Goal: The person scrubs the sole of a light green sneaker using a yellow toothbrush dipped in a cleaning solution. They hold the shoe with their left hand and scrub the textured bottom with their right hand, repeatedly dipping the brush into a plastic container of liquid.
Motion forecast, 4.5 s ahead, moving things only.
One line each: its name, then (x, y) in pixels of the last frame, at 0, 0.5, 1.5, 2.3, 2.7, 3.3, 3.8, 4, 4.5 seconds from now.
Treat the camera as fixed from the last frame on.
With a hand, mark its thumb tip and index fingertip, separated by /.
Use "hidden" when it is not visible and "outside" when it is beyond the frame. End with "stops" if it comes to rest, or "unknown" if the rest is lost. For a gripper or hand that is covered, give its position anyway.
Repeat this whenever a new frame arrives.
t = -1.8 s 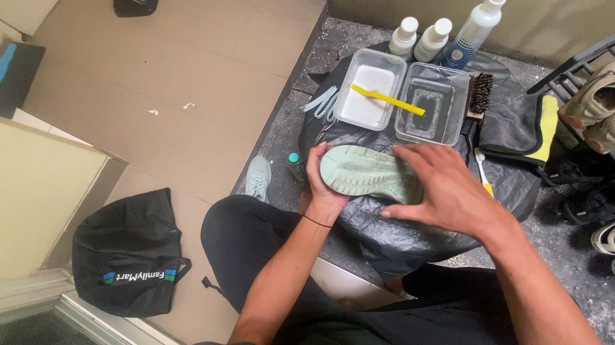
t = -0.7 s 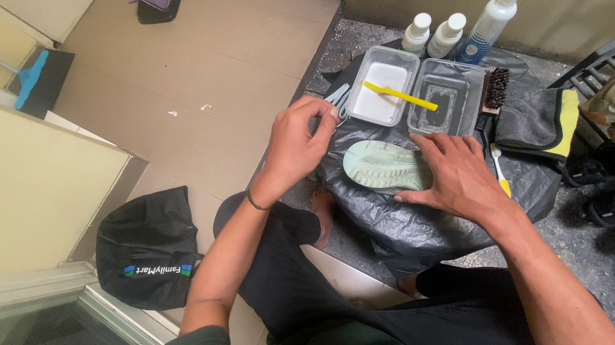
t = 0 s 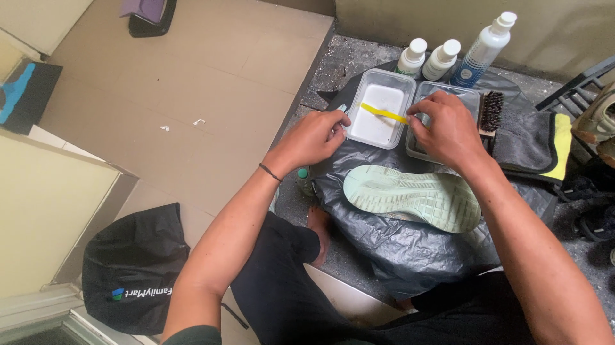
yellow toothbrush: (396, 117) (397, 115) (405, 115) (413, 111) (420, 122) (422, 118) (431, 113) (435, 111) (461, 133)
left hand: (341, 134)/(348, 126) (346, 127)/(353, 121) (348, 132)/(350, 112) (347, 137)/(348, 114) (349, 138)/(350, 116) (349, 138)/(350, 116) (350, 139)/(348, 118) (351, 138)/(350, 118) (356, 132)/(354, 110)
right hand: (413, 118)/(410, 113) (407, 122)/(405, 116) (411, 120)/(409, 116) (423, 115)/(422, 110) (432, 127)/(429, 124) (432, 124)/(430, 120) (441, 118)/(439, 117) (446, 116)/(442, 117) (474, 137)/(472, 133)

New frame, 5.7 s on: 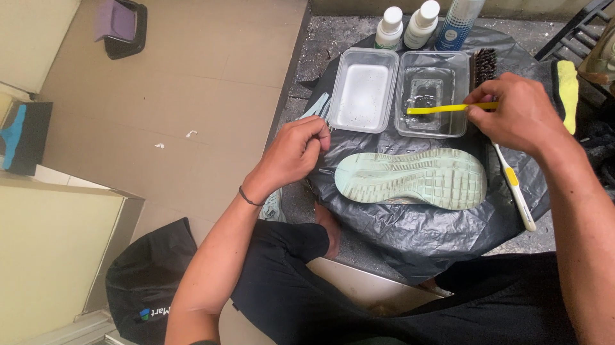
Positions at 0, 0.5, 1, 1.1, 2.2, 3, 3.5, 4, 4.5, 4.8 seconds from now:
light green sneaker: (411, 179) (411, 179) (411, 179) (411, 179) (411, 177) (411, 177) (411, 177) (416, 171) (429, 171) (424, 171)
yellow toothbrush: (452, 108) (449, 110) (451, 109) (454, 105) (463, 89) (460, 92) (457, 91) (460, 90) (461, 97) (464, 99)
left hand: (307, 143)/(320, 149) (317, 146)/(316, 156) (319, 148)/(323, 154) (323, 154)/(325, 152) (348, 206)/(356, 157) (348, 208)/(359, 158) (348, 204)/(361, 158) (358, 194)/(378, 143) (381, 201)/(388, 143) (373, 198)/(383, 143)
right hand: (473, 110)/(469, 106) (470, 112)/(465, 109) (474, 109)/(467, 107) (475, 106)/(473, 101) (479, 93)/(480, 88) (478, 95)/(477, 91) (473, 96)/(474, 92) (477, 94)/(476, 86) (478, 106)/(475, 101) (483, 114)/(470, 103)

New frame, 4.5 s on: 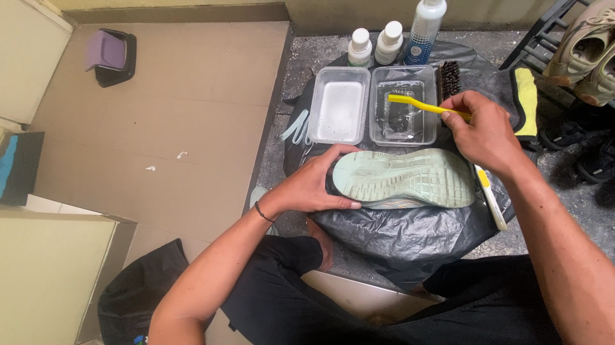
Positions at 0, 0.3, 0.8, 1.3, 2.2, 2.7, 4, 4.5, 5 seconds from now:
light green sneaker: (404, 178) (398, 178) (399, 178) (402, 183) (406, 202) (408, 212) stops
yellow toothbrush: (430, 107) (431, 109) (434, 105) (428, 148) (403, 203) (446, 204) (423, 213) (444, 203) (406, 221)
left hand: (358, 210)/(361, 154) (351, 208)/(356, 155) (359, 209)/(357, 154) (367, 217)/(374, 156) (380, 246)/(384, 185) (381, 251)/(383, 191) (378, 245)/(382, 194) stops
right hand: (445, 115)/(443, 110) (449, 122)/(437, 113) (448, 107)/(444, 107) (418, 144)/(436, 161) (387, 194)/(412, 210) (429, 193)/(447, 215) (407, 202)/(430, 224) (428, 192)/(448, 209) (391, 212)/(414, 219)

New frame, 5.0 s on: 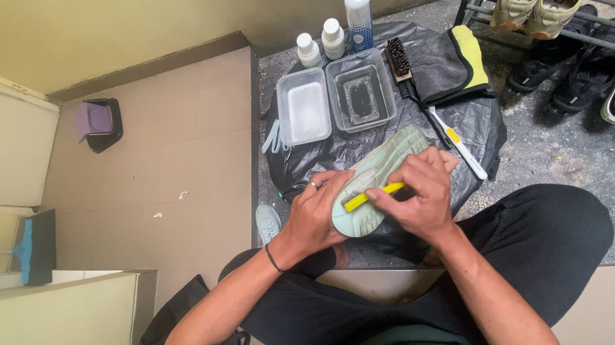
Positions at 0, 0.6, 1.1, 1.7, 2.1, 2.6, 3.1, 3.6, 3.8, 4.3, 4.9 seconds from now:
yellow toothbrush: (381, 193) (379, 194) (403, 169) (411, 159) (392, 175) (410, 164) (380, 192) (402, 169) (398, 173) (378, 193) (377, 195)
right hand: (364, 188)/(388, 190) (363, 191)/(389, 195) (385, 164)/(408, 173) (395, 153)/(416, 166) (376, 170)/(398, 181) (394, 156)/(416, 171) (364, 183)/(390, 199) (391, 160)/(412, 177) (385, 165)/(408, 182) (358, 184)/(385, 200) (360, 187)/(386, 198)

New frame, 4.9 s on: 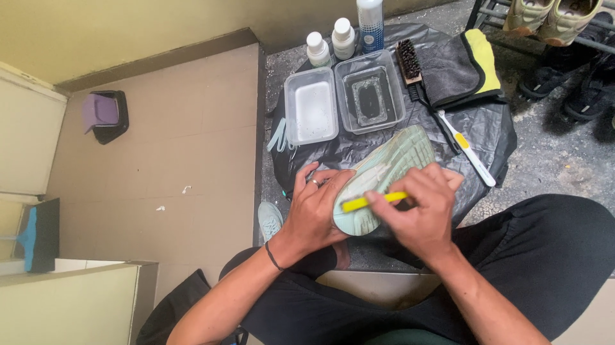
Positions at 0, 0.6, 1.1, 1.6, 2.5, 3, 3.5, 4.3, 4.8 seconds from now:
light green sneaker: (381, 178) (378, 177) (377, 181) (376, 180) (374, 190) (371, 190) (373, 193) (370, 188) (369, 191)
yellow toothbrush: (381, 199) (384, 193) (412, 171) (370, 198) (358, 171) (353, 178) (360, 176) (359, 163) (357, 177)
left hand: (363, 219)/(353, 172) (360, 220)/(348, 169) (362, 224)/(349, 170) (359, 221)/(350, 169) (351, 205)/(354, 169) (346, 200)/(352, 178) (357, 219)/(356, 172) (347, 201)/(349, 166) (352, 220)/(349, 168)
right hand: (365, 191)/(391, 203) (367, 185)/(393, 197) (395, 164)/(417, 177) (353, 192)/(382, 198) (348, 187)/(367, 158) (344, 201)/(362, 174) (344, 194)/(371, 162) (345, 180)/(364, 157) (346, 195)/(366, 171)

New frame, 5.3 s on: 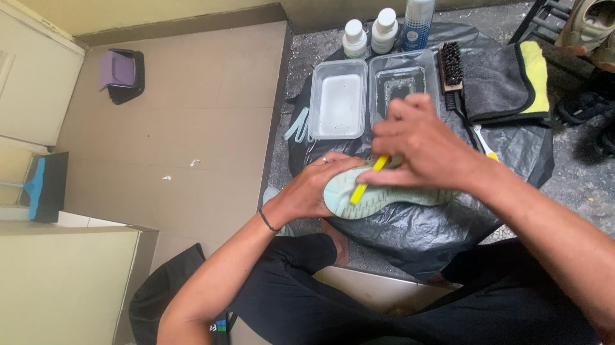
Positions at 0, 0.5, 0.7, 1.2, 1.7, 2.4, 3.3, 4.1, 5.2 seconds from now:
light green sneaker: (389, 190) (388, 189) (391, 186) (395, 186) (396, 187) (394, 189) (399, 182) (399, 184) (395, 185)
yellow toothbrush: (375, 170) (369, 170) (374, 155) (379, 145) (378, 147) (372, 172) (397, 143) (397, 147) (386, 164)
right hand: (360, 184)/(380, 161) (355, 180)/(381, 166) (358, 165)/(385, 152) (366, 151)/(392, 140) (366, 153)/(390, 142) (357, 182)/(379, 169) (384, 150)/(411, 137) (386, 163)/(403, 140) (373, 179)/(395, 160)

